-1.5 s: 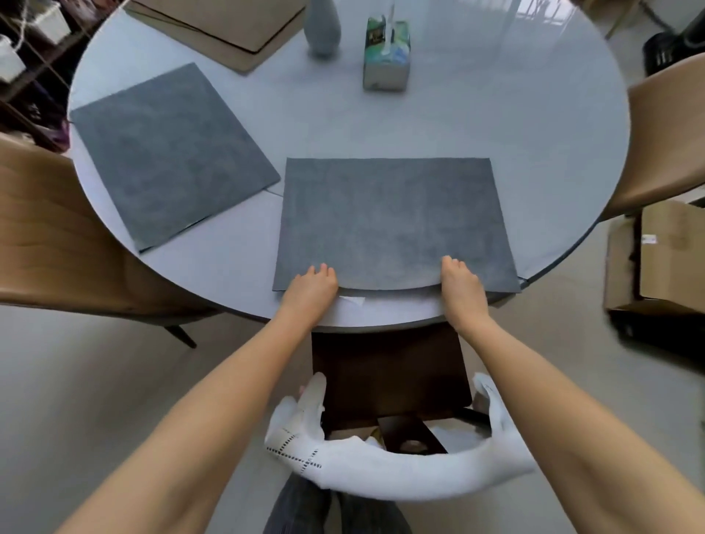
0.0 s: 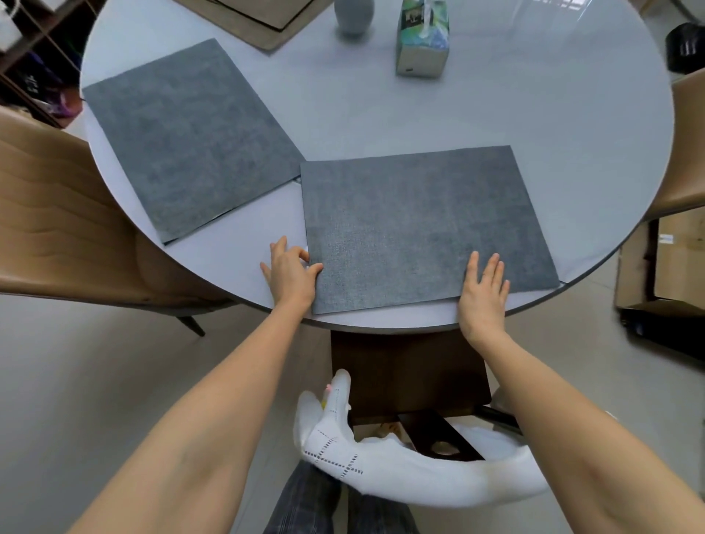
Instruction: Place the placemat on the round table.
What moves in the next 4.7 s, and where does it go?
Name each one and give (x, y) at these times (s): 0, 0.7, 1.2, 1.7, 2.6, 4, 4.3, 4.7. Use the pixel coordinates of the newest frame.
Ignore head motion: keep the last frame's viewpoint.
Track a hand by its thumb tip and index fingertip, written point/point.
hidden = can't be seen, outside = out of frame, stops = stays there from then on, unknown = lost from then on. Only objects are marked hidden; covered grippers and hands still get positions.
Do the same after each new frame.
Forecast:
left hand: (318, 262)/(309, 263) (319, 262)/(308, 263) (351, 255)/(331, 219) (422, 235)/(415, 204) (413, 190)/(402, 163) (306, 245)/(287, 217) (305, 245)/(286, 216) (299, 250)/(284, 224)
right hand: (481, 301)/(483, 250) (484, 303)/(482, 249) (464, 262)/(471, 232) (479, 248)/(494, 221) (451, 169)/(459, 144) (316, 212)/(313, 184) (412, 248)/(439, 226) (301, 351)/(297, 312)

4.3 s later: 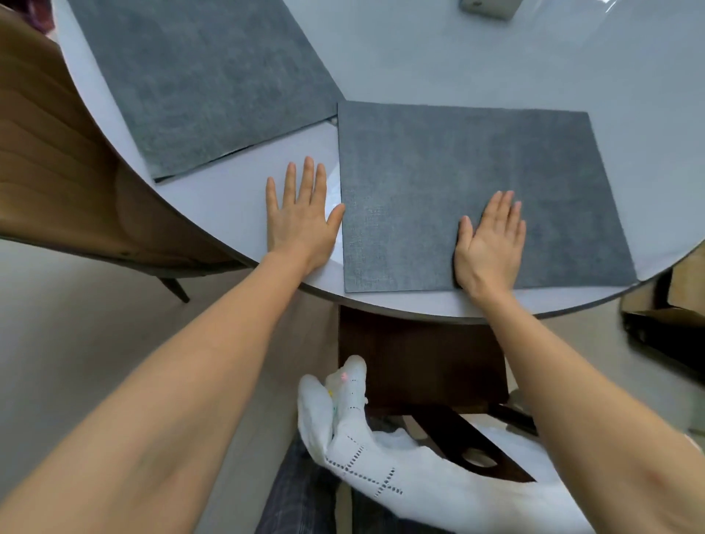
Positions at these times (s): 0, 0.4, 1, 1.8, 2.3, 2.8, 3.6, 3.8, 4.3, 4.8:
left hand: (338, 203)/(316, 164) (334, 207)/(314, 174) (125, 145)/(124, 141) outside outside outside outside outside unknown
right hand: (468, 221)/(503, 198) (329, 335)/(325, 286) (328, 160)/(355, 186) outside outside outside outside outside unknown

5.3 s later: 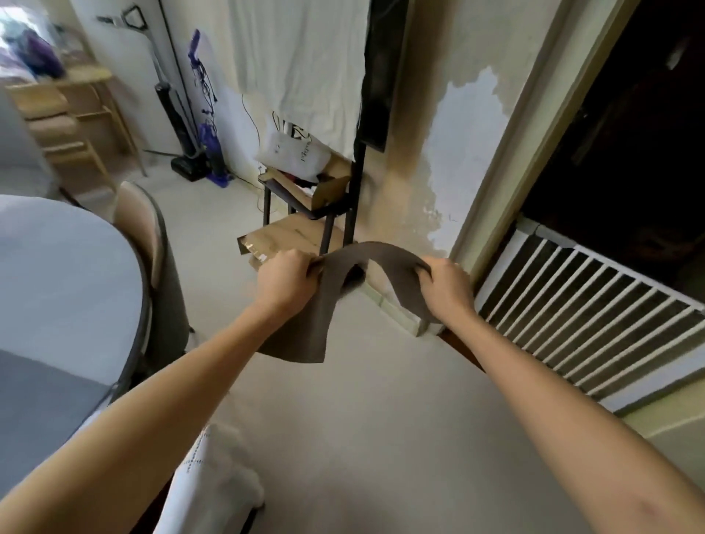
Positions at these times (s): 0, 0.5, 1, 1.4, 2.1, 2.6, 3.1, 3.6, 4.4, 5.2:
brown placemat: (358, 262) (166, 127) (22, 182) outside (22, 260) (47, 266) (53, 263) (55, 258) (56, 260) (54, 264)
left hand: (315, 262)/(319, 264) (145, 157)/(145, 147) (1, 192)/(0, 193) outside (72, 269)/(53, 272) (122, 272)/(92, 276) (129, 272)/(97, 274) (129, 269)/(97, 270) (131, 268)/(98, 269) (84, 265)/(59, 281)
right hand: (422, 265)/(413, 268) (229, 145)/(218, 135) (109, 169)/(74, 163) (35, 177)/(7, 181) (61, 214)/(55, 223) (95, 219)/(91, 228) (103, 215)/(100, 226) (107, 213)/(104, 224) (104, 215)/(103, 223) (84, 259)/(57, 265)

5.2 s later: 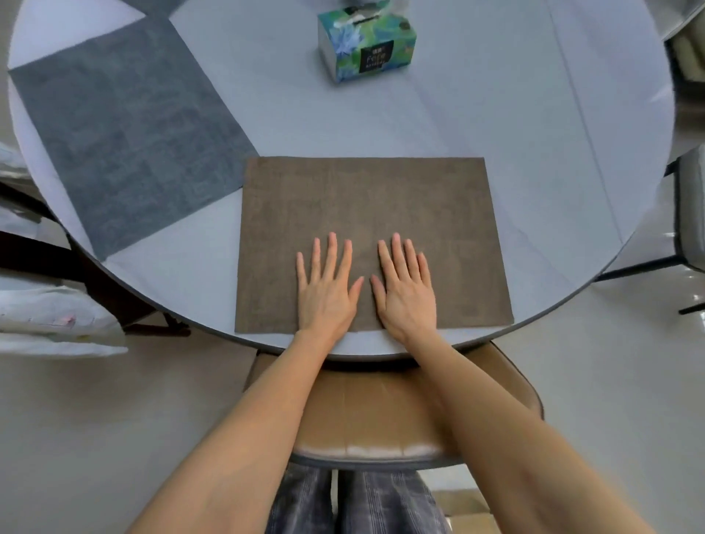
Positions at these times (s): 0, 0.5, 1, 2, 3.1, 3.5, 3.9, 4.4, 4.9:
left hand: (360, 275)/(344, 241) (298, 286)/(275, 252) (356, 218)/(347, 187) (286, 168)/(254, 145) (287, 271)/(274, 249) (495, 191)/(468, 185) outside/(700, 115) (637, 34)/(607, 35) outside
right hand: (376, 277)/(385, 244) (423, 276)/(441, 243) (372, 203)/(378, 174) (426, 166)/(464, 149) (510, 288)/(524, 284) (646, 216)/(637, 218) outside outside outside

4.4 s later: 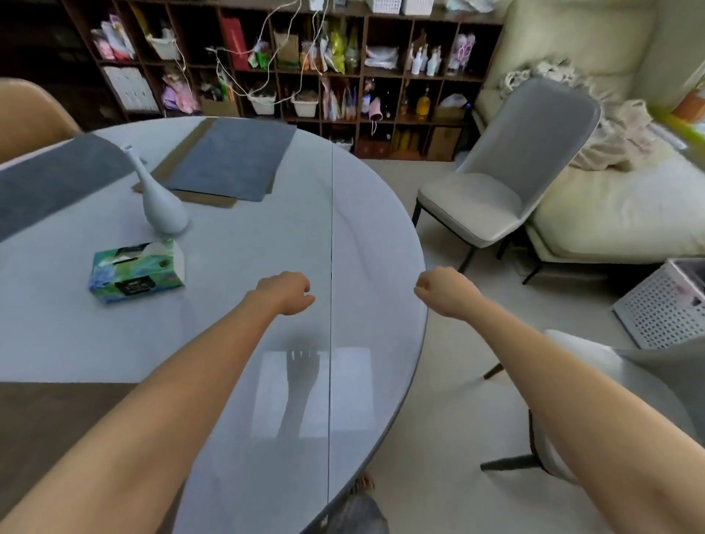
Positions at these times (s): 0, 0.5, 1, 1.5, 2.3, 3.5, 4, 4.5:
blue-gray placemat: (233, 157) (233, 157) (233, 157) (242, 150) (281, 171) (314, 342) (324, 346) (327, 346)
left hand: (312, 294)/(306, 287) (286, 212)/(273, 210) (271, 185)/(253, 177) (270, 182)/(253, 182) (275, 195)/(280, 194) (328, 426)/(315, 397) (351, 442)/(330, 403) (357, 447)/(333, 405)
right hand: (422, 286)/(433, 298) (350, 182)/(350, 187) (306, 150)/(288, 148) (282, 153)/(272, 157) (321, 180)/(301, 175) (398, 330)/(386, 330) (416, 330)/(400, 327) (415, 326)/(394, 322)

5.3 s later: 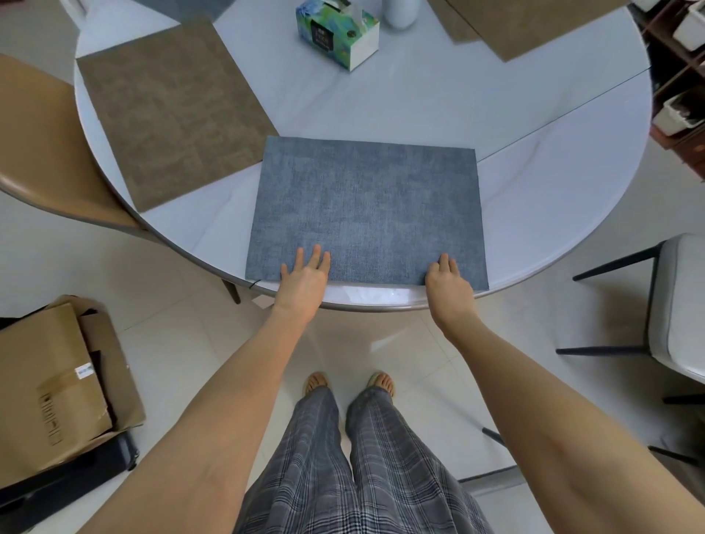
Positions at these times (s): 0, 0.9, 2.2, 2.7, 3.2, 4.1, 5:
left hand: (300, 280)/(323, 247) (307, 279)/(323, 245) (357, 239)/(344, 210) (394, 185)/(386, 161) (396, 187)/(388, 162) (325, 162)/(304, 143) (261, 238)/(253, 211)
right hand: (448, 298)/(438, 272) (451, 291)/(440, 268) (397, 251)/(407, 222) (423, 204)/(437, 179) (443, 157)/(466, 139) (380, 203)/(391, 178) (285, 268)/(288, 238)

